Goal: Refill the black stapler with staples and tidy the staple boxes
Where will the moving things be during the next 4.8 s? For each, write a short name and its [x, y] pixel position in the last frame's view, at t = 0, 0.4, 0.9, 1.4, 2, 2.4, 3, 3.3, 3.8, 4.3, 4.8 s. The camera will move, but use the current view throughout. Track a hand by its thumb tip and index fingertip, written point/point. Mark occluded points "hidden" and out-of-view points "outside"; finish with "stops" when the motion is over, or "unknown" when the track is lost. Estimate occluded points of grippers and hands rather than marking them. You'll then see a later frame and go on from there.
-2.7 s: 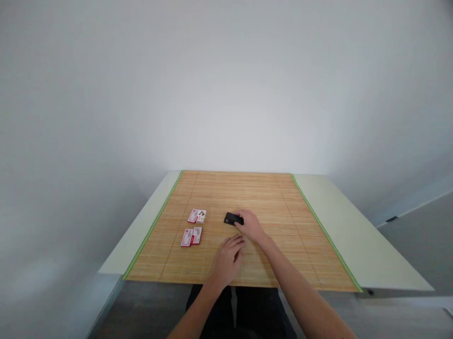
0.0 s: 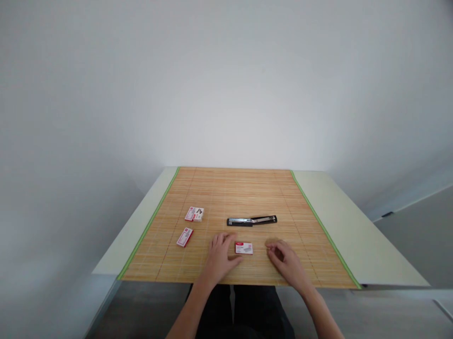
black stapler: [252, 221] [252, 221] [252, 221] [252, 221] [252, 221] [252, 221] [252, 221] [252, 221] [252, 221] [256, 229] [256, 230]
silver strip of staples: hidden hidden hidden hidden hidden [246, 245] hidden hidden hidden [242, 230] [239, 229]
left hand: [241, 258]/[240, 236] [240, 256]/[241, 244] [237, 255]/[236, 245] [236, 254]/[235, 244] [236, 255]/[235, 244] [236, 255]/[235, 244] [238, 255]/[237, 244] [242, 254]/[240, 242] [234, 228]/[232, 217] [238, 237]/[236, 229] [238, 235]/[237, 229]
right hand: [271, 251]/[268, 249] [254, 253]/[253, 250] [257, 253]/[252, 243] [248, 247]/[245, 244] [241, 246]/[242, 245] [255, 246]/[254, 245] [262, 253]/[257, 245] [255, 252]/[251, 246] [245, 244]/[244, 238] [241, 231]/[242, 231] [242, 230]/[241, 232]

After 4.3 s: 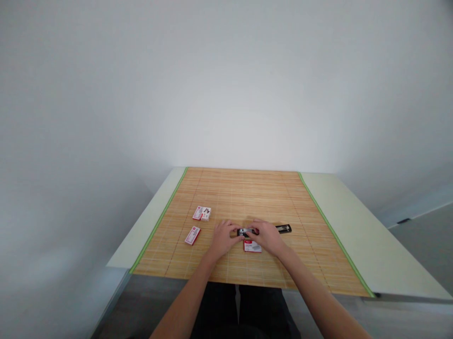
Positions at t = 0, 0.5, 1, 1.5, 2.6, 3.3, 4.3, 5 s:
right hand: [248, 232]/[249, 232] [249, 231]/[248, 233] [255, 227]/[254, 229] [253, 231]/[254, 237] [253, 227]/[254, 233] [252, 228]/[253, 234] [249, 229]/[250, 234] [285, 232]/[282, 222]

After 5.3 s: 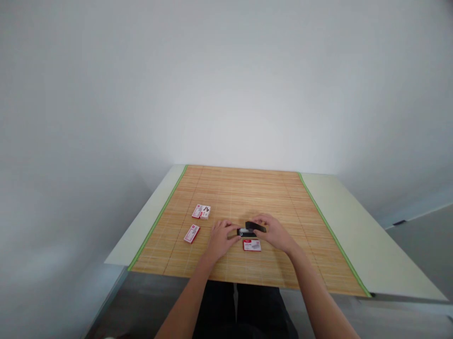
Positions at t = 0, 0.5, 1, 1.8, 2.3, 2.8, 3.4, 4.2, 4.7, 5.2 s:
black stapler: [251, 230] [259, 234] [262, 235] [259, 239] stops
red and white staple box: [252, 245] [252, 247] [241, 242] [250, 245] [248, 245] [248, 245] hidden hidden hidden hidden
red and white staple box: [192, 234] [192, 234] [192, 234] [192, 234] [192, 234] [194, 237] [248, 244] [250, 244] [250, 244] hidden
red and white staple box: [197, 211] [197, 211] [197, 211] [197, 211] [197, 211] [197, 211] [197, 211] [198, 214] [241, 236] [250, 244]
left hand: [241, 238]/[241, 228] [248, 245]/[252, 233] [247, 247]/[244, 231] [253, 259]/[255, 237] [254, 262]/[252, 228] [193, 246]/[202, 229] [252, 258]/[253, 237] [198, 222]/[203, 207] [240, 246]/[240, 226] [255, 259]/[258, 238]
right hand: [257, 232]/[253, 224] [257, 228]/[256, 217] [265, 229]/[264, 219] [261, 233]/[260, 221] [261, 233]/[260, 222] [265, 231]/[261, 224] [262, 234]/[259, 226] stops

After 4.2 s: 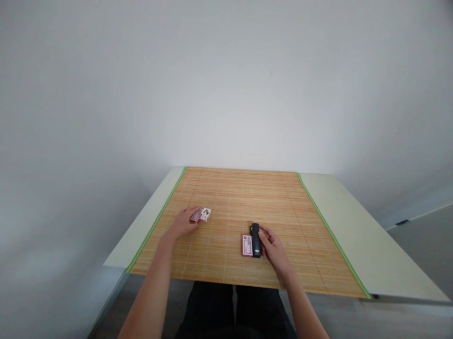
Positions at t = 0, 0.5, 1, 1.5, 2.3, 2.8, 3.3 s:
black stapler: [256, 240] [257, 240] [256, 240] [256, 240] [256, 240] [257, 240] [303, 236]
red and white staple box: [196, 216] [238, 237] [248, 244] [247, 245] [249, 245] [249, 246] [297, 241]
small white staple box with a dark picture: [205, 214] [205, 214] [205, 214] [211, 215] [247, 227] [247, 227] [289, 224]
left hand: [197, 224]/[201, 208] [237, 247]/[238, 227] [253, 260]/[255, 238] [213, 210]/[212, 210] [245, 232]/[245, 224] [250, 241]/[247, 229] [303, 243]/[295, 224]
right hand: [262, 233]/[258, 227] [260, 233]/[257, 227] [260, 234]/[257, 227] [261, 233]/[257, 227] [253, 259]/[259, 235] [254, 258]/[257, 237] [302, 252]/[300, 235]

